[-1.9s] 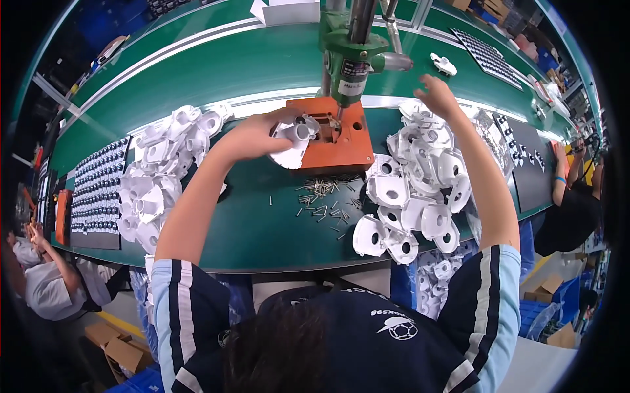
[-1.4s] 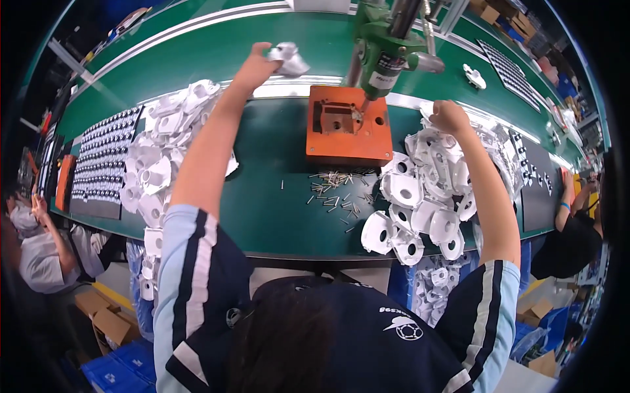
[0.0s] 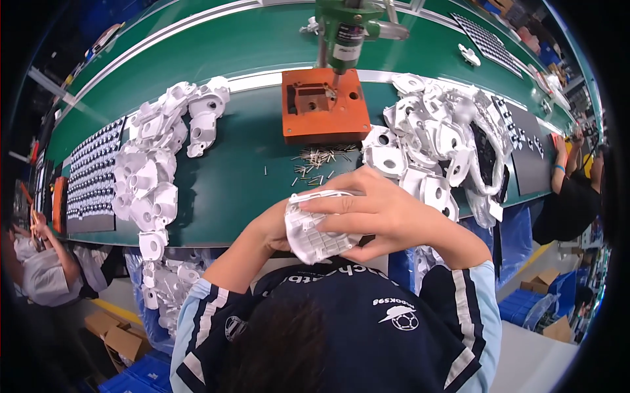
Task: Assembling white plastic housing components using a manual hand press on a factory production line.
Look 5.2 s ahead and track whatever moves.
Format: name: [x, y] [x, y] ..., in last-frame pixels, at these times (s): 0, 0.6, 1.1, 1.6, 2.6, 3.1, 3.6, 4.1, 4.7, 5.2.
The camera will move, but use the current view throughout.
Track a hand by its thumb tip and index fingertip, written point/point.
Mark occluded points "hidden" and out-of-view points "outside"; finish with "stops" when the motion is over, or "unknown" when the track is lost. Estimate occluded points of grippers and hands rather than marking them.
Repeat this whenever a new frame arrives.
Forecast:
white plastic housing: [298, 224] [325, 229] [325, 109] [328, 94] stops
white plastic cover with hole: [323, 226] [335, 222] [325, 113] hidden hidden hidden hidden hidden hidden hidden
left hand: [326, 191]/[348, 198] [313, 185]/[337, 195] [305, 131]/[303, 119] [313, 106]/[310, 99] [331, 137]/[317, 110] stops
right hand: [349, 244]/[326, 225] [355, 250]/[326, 190] [481, 155]/[486, 152] [481, 155]/[481, 152] [491, 152]/[490, 150] [458, 114]/[459, 113] [344, 96]/[344, 91] [346, 113]/[345, 105] [351, 168]/[350, 163] [355, 87]/[355, 89]

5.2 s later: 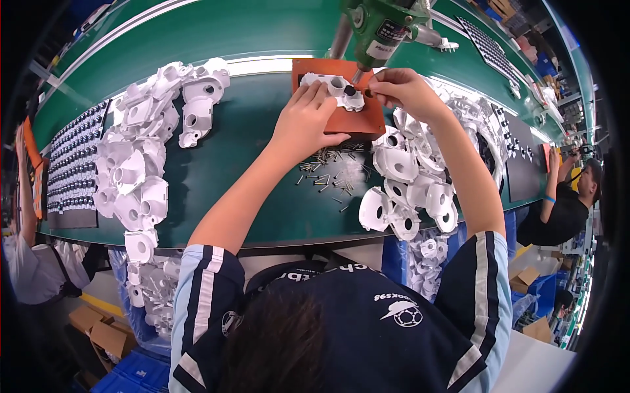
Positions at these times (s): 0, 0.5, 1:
small metal pin: [365, 90] [354, 85] [352, 87]
right hand: [371, 84]/[370, 86] [355, 84]/[356, 84] [353, 85]/[355, 83]

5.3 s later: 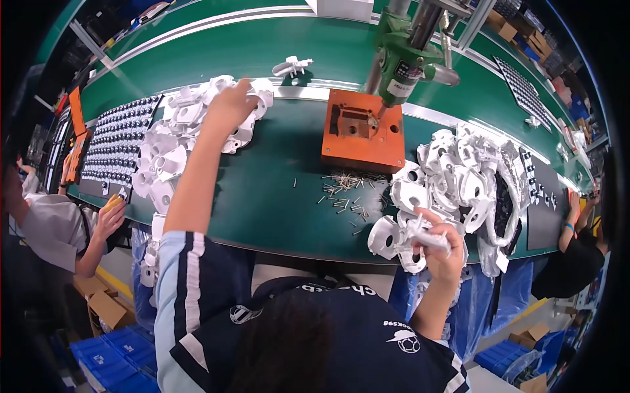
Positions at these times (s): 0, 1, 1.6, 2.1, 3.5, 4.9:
white plastic housing: [239, 133] [332, 200] [359, 131] [362, 120] [355, 119] [359, 123]
white plastic cover with hole: [425, 237] [338, 203] [343, 129] hidden hidden hidden
left hand: [257, 101]/[249, 86] [333, 174]/[349, 173] [328, 144]/[331, 133] [346, 133]/[348, 127] [366, 157]/[355, 132] [367, 156]/[358, 130]
right hand: [436, 237]/[426, 229] [358, 201]/[349, 187] [485, 191]/[487, 184] [497, 212]/[498, 207] [376, 142]/[376, 131] [375, 188]/[378, 187]

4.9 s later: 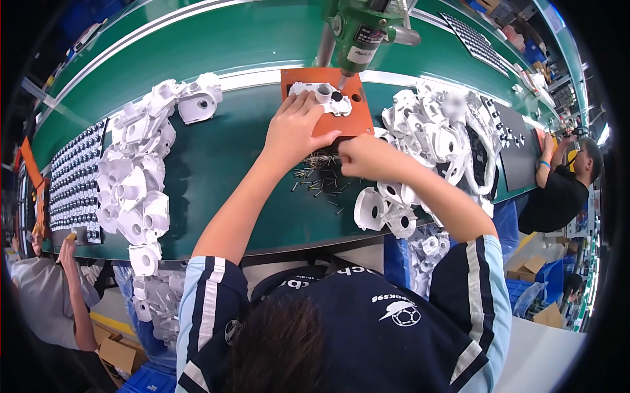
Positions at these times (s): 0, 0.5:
small metal pin: [340, 154] [344, 93]
right hand: [349, 162]/[352, 160] [344, 90]/[345, 93]

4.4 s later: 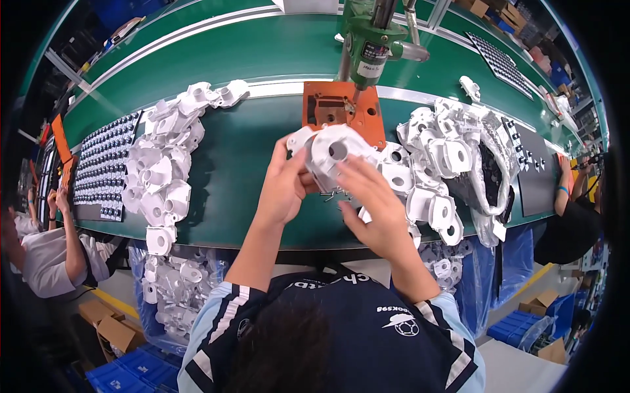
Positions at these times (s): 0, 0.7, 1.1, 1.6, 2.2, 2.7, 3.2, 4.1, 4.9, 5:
white plastic housing: [307, 149] [317, 153] [318, 157] [325, 161] [345, 107] [343, 107] stops
white plastic cover with hole: [340, 154] [338, 163] [342, 162] [338, 168] hidden hidden hidden hidden hidden hidden
small black wheel: hidden hidden hidden hidden hidden hidden [407, 125] [356, 108] stops
left hand: [302, 149]/[303, 137] [310, 168]/[307, 149] [310, 177]/[308, 154] [326, 181]/[298, 149] [328, 117]/[332, 112] [333, 121]/[336, 113] [334, 125]/[334, 119] [343, 135]/[338, 120] stops
right hand: [348, 201]/[341, 176] [357, 201]/[356, 180] [369, 193]/[367, 174] [364, 202]/[357, 189] [480, 180]/[482, 179] [488, 186]/[492, 178] [414, 124]/[411, 116] [355, 104]/[359, 102] [360, 191]/[359, 185] [364, 178]/[365, 171]

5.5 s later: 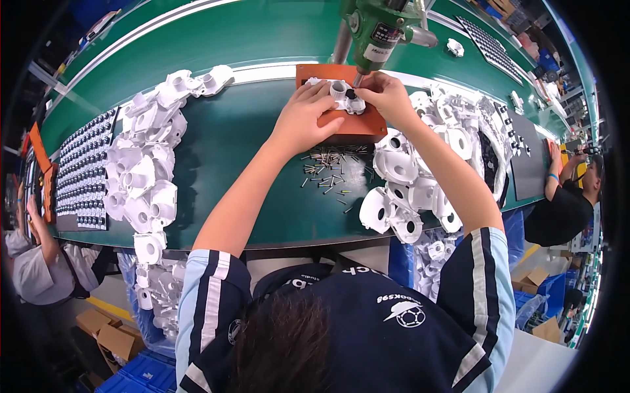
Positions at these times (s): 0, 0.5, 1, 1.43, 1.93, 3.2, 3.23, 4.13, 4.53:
white plastic housing: [338, 94] [335, 92] [338, 91] [337, 90] [323, 92] [326, 14] [326, 14] [326, 14] hidden
white plastic housing: [217, 80] [217, 80] [217, 80] [217, 80] [217, 80] [217, 80] [218, 74] [350, 189] [360, 176]
white plastic cover with hole: [455, 143] [455, 143] [455, 143] [455, 143] [455, 143] [449, 145] [448, 146] [358, 171] [340, 162]
hand press lever: hidden hidden hidden [425, 15] [456, 29] [419, 11] stops
left hand: [339, 120]/[331, 105] [337, 119]/[330, 105] [338, 121]/[330, 106] [342, 122]/[337, 106] [351, 124]/[346, 106] [232, 66]/[226, 56] [222, 73]/[218, 64] [325, 163]/[334, 163] [340, 203]/[301, 156]
right hand: [357, 90]/[360, 86] [353, 87]/[357, 87] [366, 108]/[354, 90] [434, 23]/[426, 24] [531, 62]/[523, 57] [450, 156]/[463, 132] [451, 155]/[464, 131] [370, 153]/[355, 162] [358, 153]/[355, 135]

